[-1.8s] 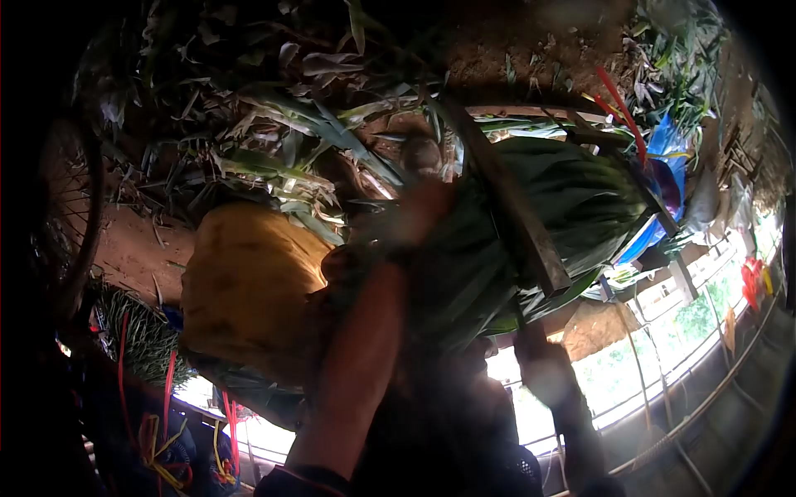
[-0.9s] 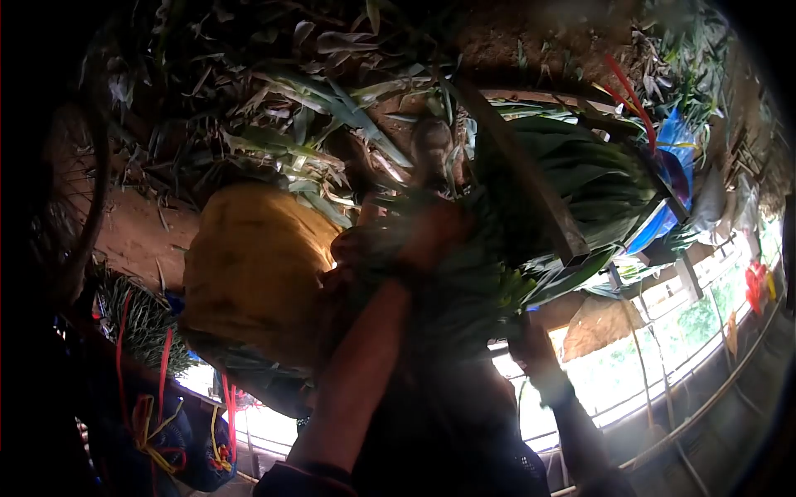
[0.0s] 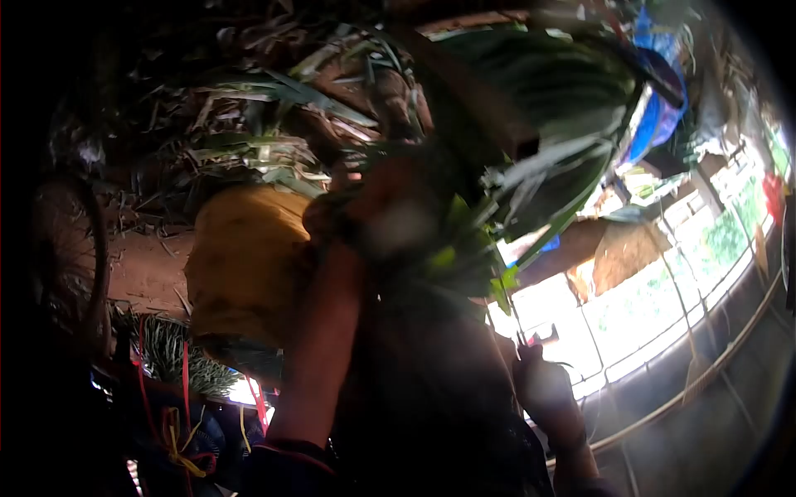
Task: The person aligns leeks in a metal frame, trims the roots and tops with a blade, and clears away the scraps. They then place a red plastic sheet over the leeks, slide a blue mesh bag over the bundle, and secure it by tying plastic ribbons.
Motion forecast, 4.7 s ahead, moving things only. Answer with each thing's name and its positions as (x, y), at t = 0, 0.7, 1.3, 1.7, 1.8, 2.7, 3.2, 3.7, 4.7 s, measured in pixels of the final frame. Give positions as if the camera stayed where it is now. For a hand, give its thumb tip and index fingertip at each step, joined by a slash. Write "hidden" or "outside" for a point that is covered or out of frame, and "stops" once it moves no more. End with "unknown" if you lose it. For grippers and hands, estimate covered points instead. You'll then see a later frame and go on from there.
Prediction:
bunch of cut leek tops: (429, 230) (416, 224) (415, 191) (411, 215) (413, 220) (399, 386) (291, 384) (292, 340) (300, 351)
yellow sack: (249, 273) (249, 273) (249, 273) (249, 273) (249, 273) (249, 273) (249, 273) (264, 291) (299, 327)
knife: (510, 304) (473, 263) (491, 259) (502, 260) (500, 261) hidden hidden hidden hidden
left hand: (425, 166)/(425, 155) (390, 179)/(388, 166) (384, 146)/(378, 133) (392, 167)/(385, 151) (392, 167)/(384, 150) (335, 418)/(328, 393) (273, 408)/(265, 399) (289, 364)/(276, 358) (328, 412)/(326, 409)
right hand: (518, 358)/(521, 354) (469, 272)/(472, 261) (483, 273)/(482, 264) (490, 273)/(492, 262) (477, 252)/(480, 239) (455, 345)/(453, 326) (313, 369)/(302, 354) (309, 359)/(299, 347) (309, 358)/(300, 347)

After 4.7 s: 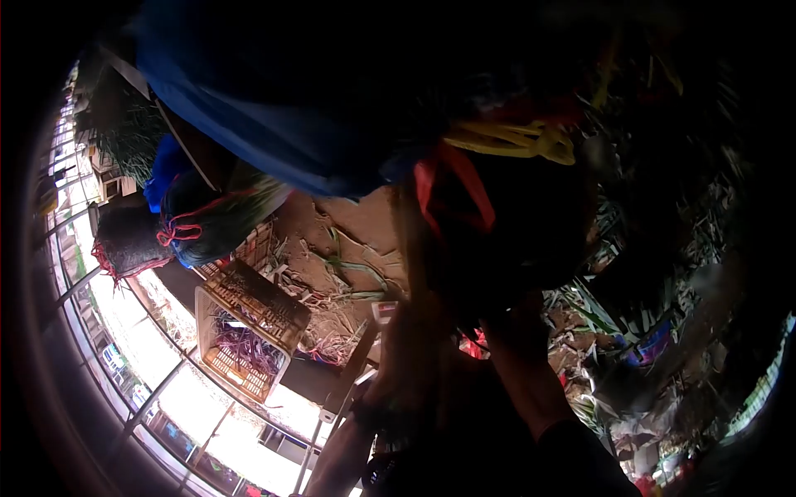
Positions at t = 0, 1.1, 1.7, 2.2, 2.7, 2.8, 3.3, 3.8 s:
bunch of cut leek tops: (498, 236) (500, 237) (521, 255) (517, 240) (523, 247) (530, 240) stops
yellow sack: (485, 230) (480, 206) (506, 239) (514, 223) (501, 220) (516, 218) stops
left hand: (432, 317)/(424, 311) (437, 316)/(433, 303) (399, 366)/(403, 356) (413, 175)/(410, 171) (364, 219)/(378, 205) (419, 240)/(427, 237) (429, 233)/(410, 201) (461, 304)/(426, 280)
right hand: (496, 251)/(501, 235) (580, 253)/(573, 247) (643, 293)/(640, 281) (641, 295)/(638, 287) (643, 286)/(641, 275) (643, 285)/(642, 272) (601, 363)/(599, 354) (577, 245)/(576, 240)

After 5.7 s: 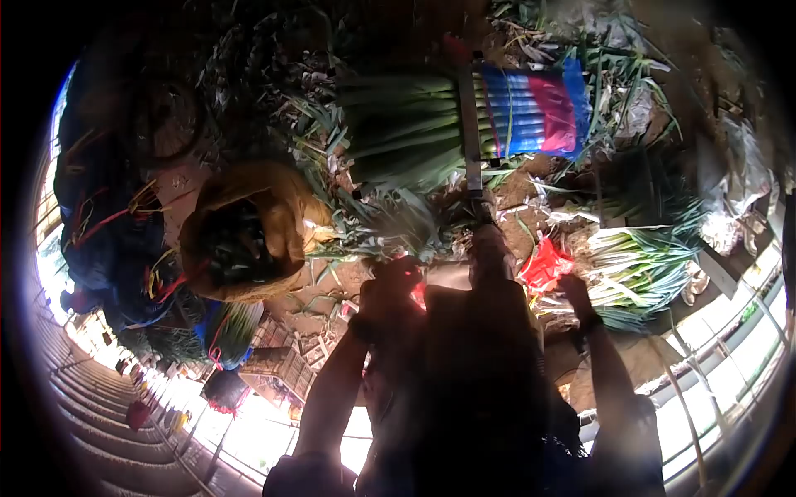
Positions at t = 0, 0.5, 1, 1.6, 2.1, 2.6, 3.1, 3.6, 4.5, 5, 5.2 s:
metal clamp bar: (470, 130) (470, 130) (470, 130) (470, 130) (470, 130) (470, 114) (471, 117) (472, 109) (448, 3) hidden hidden
left hand: (414, 275)/(415, 266) (433, 221)/(425, 220) (444, 197)/(443, 195) (406, 208)/(405, 216) (373, 260)/(371, 244) (462, 183)/(468, 183) (457, 186)/(466, 189) (455, 188)/(464, 190) (498, 102)/(473, 103) (433, 191)/(439, 195) (424, 199)/(429, 203)
right hand: (559, 283)/(556, 274) (547, 285)/(545, 283) (534, 293)/(533, 294) (540, 245)/(539, 245) (507, 192)/(504, 178) (479, 171)/(470, 164) (481, 179)/(465, 166) (478, 172)/(465, 163) (552, 81)/(543, 73) (591, 57)/(590, 53) (471, 71)/(468, 68)

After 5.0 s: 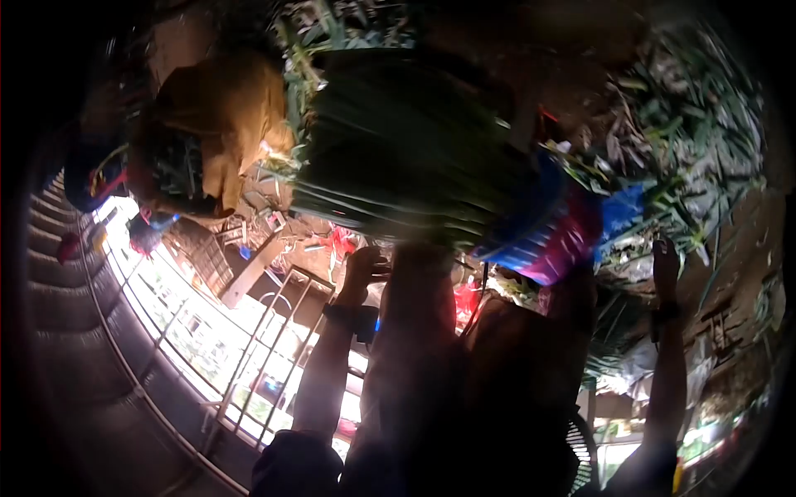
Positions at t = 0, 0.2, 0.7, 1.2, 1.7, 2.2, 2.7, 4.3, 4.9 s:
bundle of leeks: (448, 168) (448, 168) (448, 168) (448, 168) (459, 157) (468, 197) (491, 281) (582, 293) (586, 293)
blue mesh bag: (547, 230) (547, 230) (547, 230) (547, 230) (545, 238) hidden hidden (565, 193) (564, 198)
left hand: (373, 248)/(381, 246) (363, 244)/(369, 243) (366, 243)/(373, 241) (357, 210)/(358, 204) (346, 203)/(349, 199) (362, 194)/(365, 189) (413, 243)/(415, 235) (539, 243)/(545, 228) (546, 258)/(545, 252)
right hand: (652, 242)/(657, 234) (511, 180)/(513, 169) (336, 264)/(359, 259) (511, 11)/(510, 2) (408, 45)/(407, 41) (394, 79)/(396, 76) (409, 181)/(406, 171) (588, 338)/(584, 317) (582, 336)/(581, 320)

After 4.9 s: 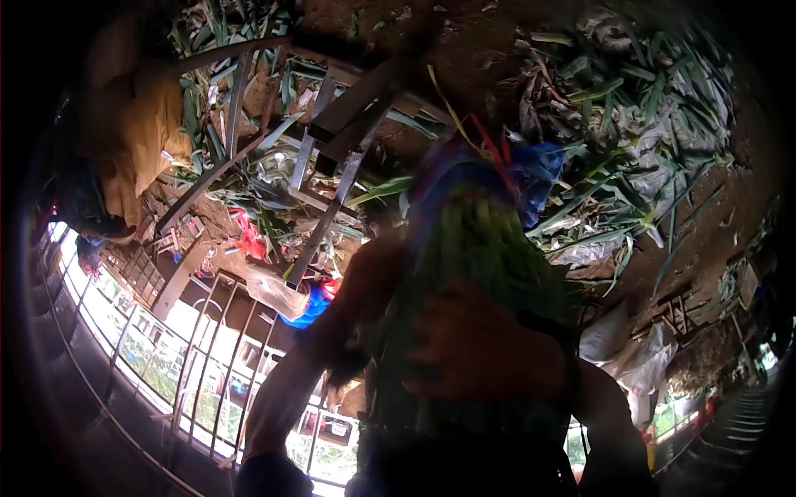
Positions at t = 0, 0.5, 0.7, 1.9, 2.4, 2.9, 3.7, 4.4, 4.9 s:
bundle of leeks: (479, 298) (497, 307) (504, 309) (470, 315) (452, 338) (453, 372) (456, 291) (491, 254) (472, 332)
blue mesh bag: (460, 180) (483, 206) (496, 209) (485, 212) (477, 261) (486, 300) hidden hidden (497, 467)
left hand: (406, 261)/(408, 253) (507, 313)/(496, 270) (510, 346)/(486, 281) (492, 348)/(465, 278) (341, 421)/(334, 420) (322, 425)/(315, 417) (306, 330)/(306, 307) (332, 304)/(329, 280) (301, 455)/(299, 441)
right hand: (417, 380)/(422, 355) (432, 438)/(435, 429) (510, 444)/(496, 435) (562, 281)/(546, 276) (548, 367)/(547, 340) (573, 452)/(582, 435) (585, 328)/(582, 303) (560, 290)/(557, 277) outside

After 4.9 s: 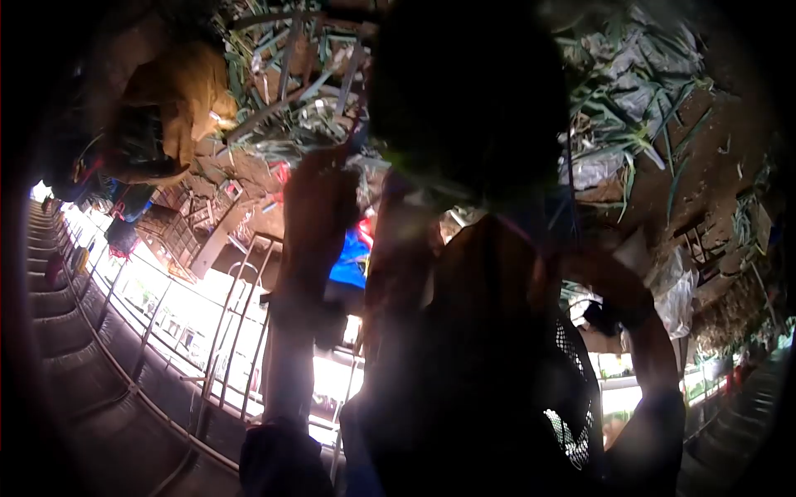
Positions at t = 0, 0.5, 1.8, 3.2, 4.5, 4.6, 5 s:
bundle of leeks: (470, 99) (484, 170) (473, 144) (456, 203) (480, 189) (471, 196) (471, 222)
blue mesh bag: (522, 230) (391, 272) (376, 236) (456, 143) (471, 146) stops
left hand: (354, 179)/(357, 155) (376, 270)/(375, 250) (355, 248)/(358, 226) (394, 238)/(395, 228) (423, 131)/(426, 128) (406, 149)/(410, 147) (388, 283)/(385, 279)
right hand: (569, 256)/(547, 270) (516, 288)/(507, 262) (652, 100)/(645, 74) (518, 225)/(516, 211) (539, 138)/(535, 141) (539, 164)/(536, 166) (562, 312)/(563, 308)

